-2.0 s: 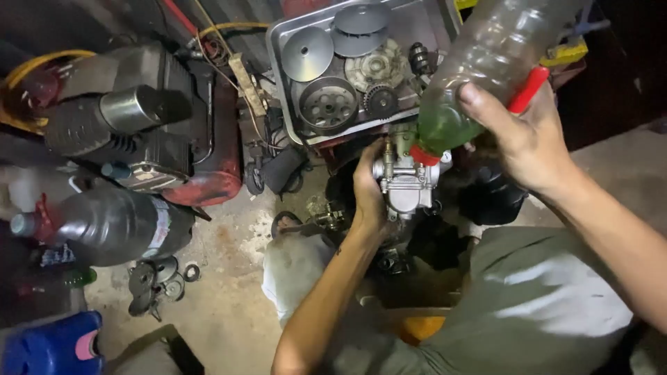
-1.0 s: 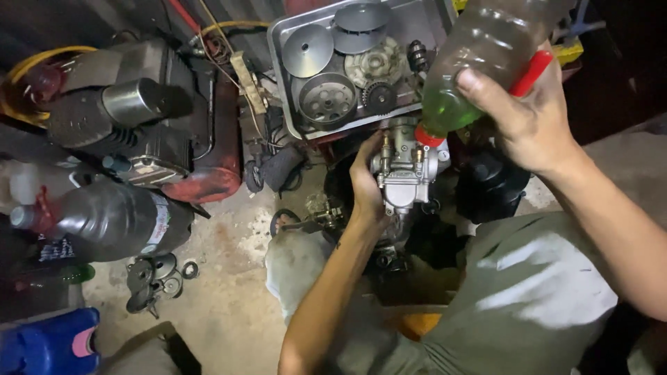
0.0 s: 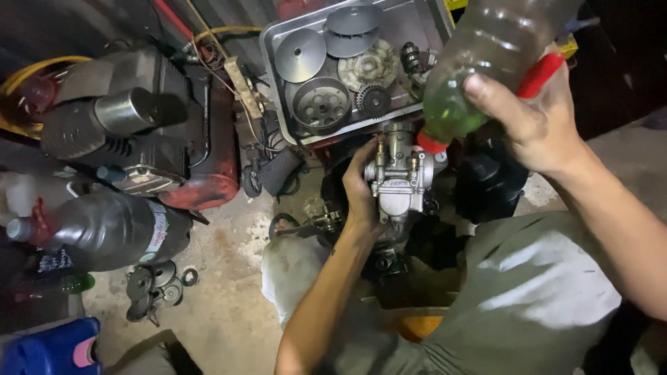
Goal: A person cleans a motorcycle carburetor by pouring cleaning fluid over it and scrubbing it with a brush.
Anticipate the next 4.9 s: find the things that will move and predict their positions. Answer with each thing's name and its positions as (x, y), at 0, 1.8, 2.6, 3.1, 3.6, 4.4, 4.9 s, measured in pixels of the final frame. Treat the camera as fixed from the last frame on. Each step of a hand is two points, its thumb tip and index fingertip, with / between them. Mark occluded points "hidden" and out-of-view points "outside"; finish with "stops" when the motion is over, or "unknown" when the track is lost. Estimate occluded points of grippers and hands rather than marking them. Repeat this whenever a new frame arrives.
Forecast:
silver metal carburetor: (400, 175) (388, 162) (389, 165) (385, 176) stops
clear plastic bottle with red cap: (490, 54) (412, 7) (396, 35) stops
paintbrush with red-tipped wooden handle: (529, 87) hidden hidden (428, 125) (454, 92) (470, 117) (484, 89)
left hand: (369, 147)/(397, 136) (351, 133)/(382, 125) (355, 135)/(377, 131) (355, 140)/(380, 132) (351, 145)/(373, 131) (364, 146)/(387, 135) (359, 147)/(384, 135)
right hand: (471, 84)/(474, 66) (572, 3)/(546, 20) unknown

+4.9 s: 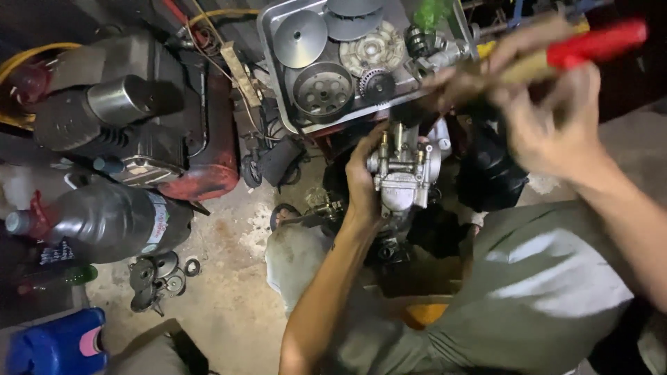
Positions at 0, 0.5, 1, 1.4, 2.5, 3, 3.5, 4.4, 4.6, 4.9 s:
silver metal carburetor: (403, 169) (407, 171) (403, 168) (405, 171) (400, 165) (397, 162) (401, 167) (406, 174) (404, 173) (415, 181)
paintbrush with red-tipped wooden handle: (516, 73) (508, 93) (548, 53) (525, 80) (501, 167) (488, 197) (494, 176) (519, 146) (481, 184) (487, 185)
left hand: (375, 135)/(401, 123) (380, 139)/(406, 119) (371, 133)/(402, 119) (379, 137)/(395, 123) (375, 140)/(389, 124) (368, 137)/(386, 124) (378, 139)/(395, 122) (394, 149)/(402, 129) (385, 145)/(402, 128) (397, 149)/(422, 140)
right hand: (485, 92)/(489, 73) (492, 107)/(482, 73) (580, 47)/(563, 4) (530, 93)/(527, 47) (453, 198)/(438, 196) (447, 197)/(424, 196) (457, 188)/(431, 189) (465, 171)/(451, 184) (449, 181)/(439, 192) (455, 187)/(432, 196)

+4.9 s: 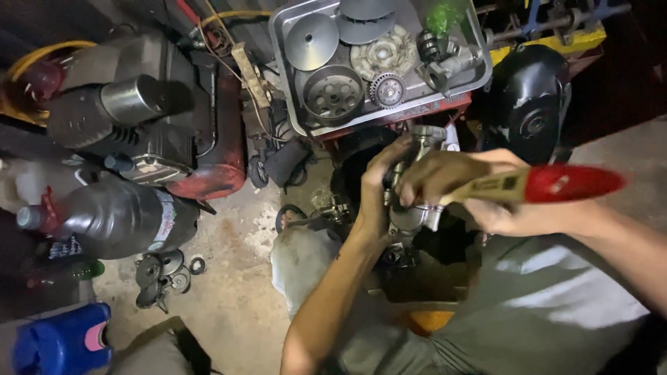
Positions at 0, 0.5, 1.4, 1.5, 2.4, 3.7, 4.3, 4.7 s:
silver metal carburetor: (417, 182) (419, 185) (422, 198) (426, 198) (404, 184) (408, 184) (406, 184) (413, 187)
paintbrush with red-tipped wooden handle: (490, 187) (515, 141) (527, 145) (552, 123) (530, 140) (487, 195) (489, 207) (494, 170)
left hand: (400, 151)/(425, 142) (405, 155)/(430, 139) (410, 160)/(437, 143) (415, 162)/(444, 144) (376, 148)/(403, 135) (383, 161)/(408, 152) (387, 156)/(408, 132) (394, 160)/(408, 137)
right hand: (458, 190)/(435, 198) (481, 161)/(466, 157) (494, 159)/(453, 177) (489, 149)/(487, 136) (468, 154)/(464, 149) (455, 204)/(441, 198) (446, 184)/(436, 194) (448, 199)/(438, 204)

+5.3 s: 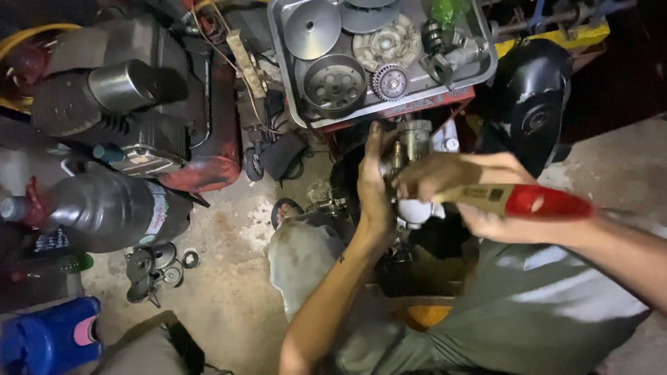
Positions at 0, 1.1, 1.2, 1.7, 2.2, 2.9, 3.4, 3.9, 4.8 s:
silver metal carburetor: (414, 175) (415, 188) (416, 188) (410, 187) (406, 183) (391, 163) (389, 173) (389, 174) (417, 219)
paintbrush with red-tipped wooden handle: (479, 195) (488, 164) (512, 156) (477, 187) (522, 129) (542, 150) (527, 203) (507, 229) (507, 198)
left hand: (374, 135)/(416, 133) (377, 140)/(415, 138) (379, 139)/(415, 139) (373, 141)/(410, 138) (366, 136)/(397, 132) (358, 135)/(388, 126) (358, 145)/(421, 109) (356, 146)/(410, 118) (395, 190)/(403, 192)
right hand: (451, 185)/(437, 190) (459, 197)/(449, 204) (471, 184)/(451, 185) (463, 209)/(439, 203) (458, 174)/(448, 171) (463, 174)/(469, 159) (459, 190)/(455, 194) (467, 184)/(425, 187) (493, 218)/(478, 204)

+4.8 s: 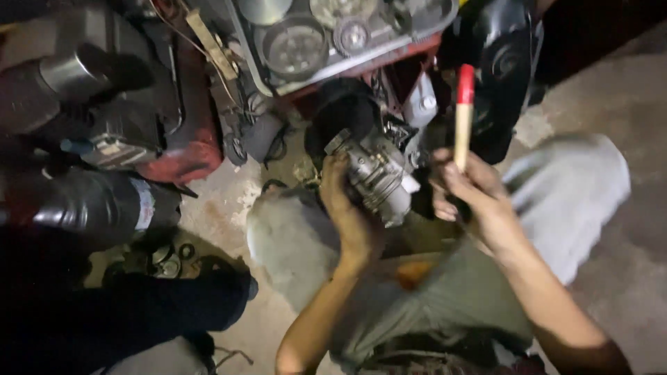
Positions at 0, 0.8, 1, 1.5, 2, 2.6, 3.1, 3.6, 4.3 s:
silver metal carburetor: (373, 179) (404, 181) (403, 174) (395, 138) (405, 146) (365, 140) (350, 150) (351, 147) (354, 153)
paintbrush with red-tipped wooden handle: (462, 146) (443, 120) (424, 114) (469, 105) (533, 92) (446, 216) (447, 204) (433, 251) (445, 254)
left hand: (346, 152)/(357, 154) (347, 136)/(391, 132) (361, 134)/(387, 128) (355, 155)/(361, 155) (377, 137)/(403, 96) (354, 138)/(349, 90) (346, 145)/(333, 100) (334, 138)/(340, 104) (314, 145)/(336, 107)
right hand: (449, 167)/(436, 157) (442, 174)/(437, 151) (425, 165)/(419, 125) (502, 112)/(476, 86) (460, 121)/(494, 91) (394, 193)/(391, 186) (393, 180)/(396, 194) (386, 226)/(374, 215) (399, 231)/(391, 216)

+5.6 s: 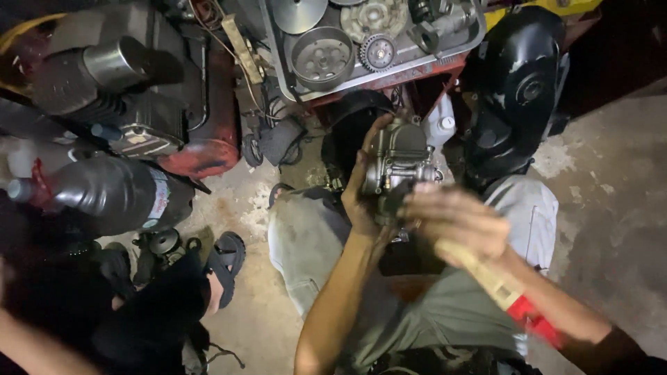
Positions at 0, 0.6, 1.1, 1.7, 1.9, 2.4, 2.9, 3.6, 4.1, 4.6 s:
silver metal carburetor: (400, 169) (395, 174) (389, 176) (390, 179) (390, 178) (406, 182) (396, 167) (397, 168) (414, 166) (412, 175)
paintbrush with red-tipped wooden handle: (474, 266) (491, 243) (493, 226) (491, 218) (518, 211) (541, 166) (479, 271) (470, 263) (474, 262) (494, 229)
left hand: (364, 156)/(388, 117) (365, 172)/(390, 120) (357, 174)/(375, 118) (365, 173)/(385, 118) (364, 173)/(384, 121) (374, 179)/(396, 124) (364, 164)/(378, 118) (361, 159)/(374, 127) (384, 169)/(391, 148) (385, 160)/(398, 123)
right hand: (427, 224)/(427, 230) (421, 207)/(427, 204) (426, 193)/(433, 184) (421, 180)/(421, 180) (423, 197)/(440, 186) (450, 154)/(481, 140) (429, 218)/(426, 230) (418, 220)/(421, 226) (423, 232)/(416, 237) (437, 212)/(436, 211)

